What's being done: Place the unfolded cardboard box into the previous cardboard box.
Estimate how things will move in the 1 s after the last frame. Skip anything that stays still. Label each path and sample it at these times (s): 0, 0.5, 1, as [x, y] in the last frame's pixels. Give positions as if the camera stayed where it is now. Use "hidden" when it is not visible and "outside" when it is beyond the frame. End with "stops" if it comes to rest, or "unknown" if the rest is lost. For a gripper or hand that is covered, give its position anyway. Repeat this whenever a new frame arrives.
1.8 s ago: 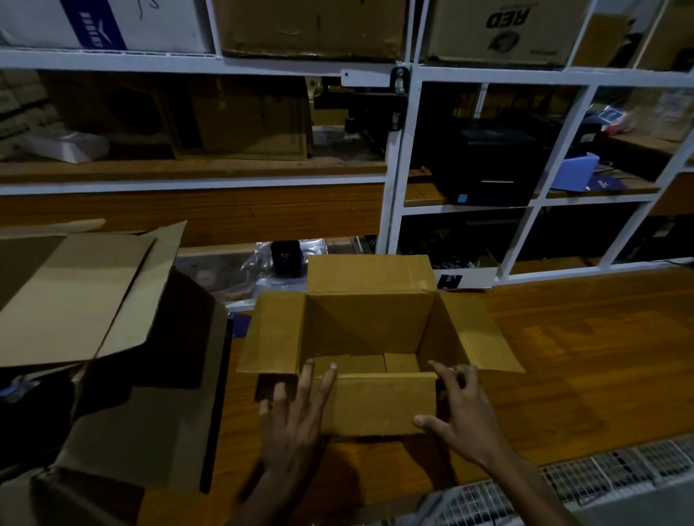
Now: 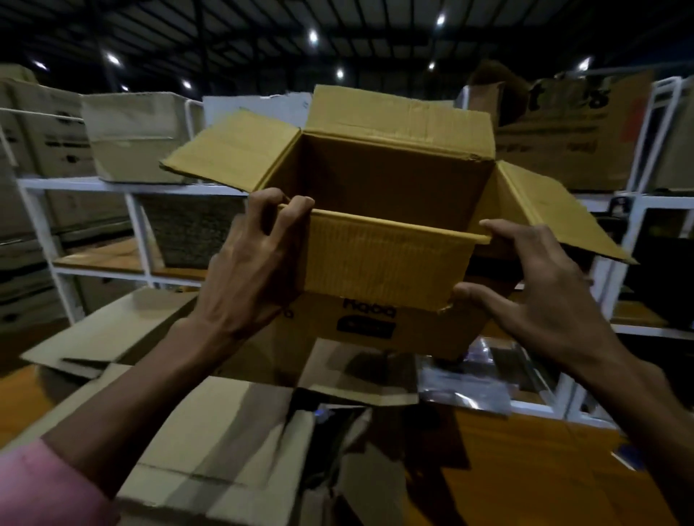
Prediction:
small open yellow-brown cardboard box: hidden [204, 239] [232, 321]

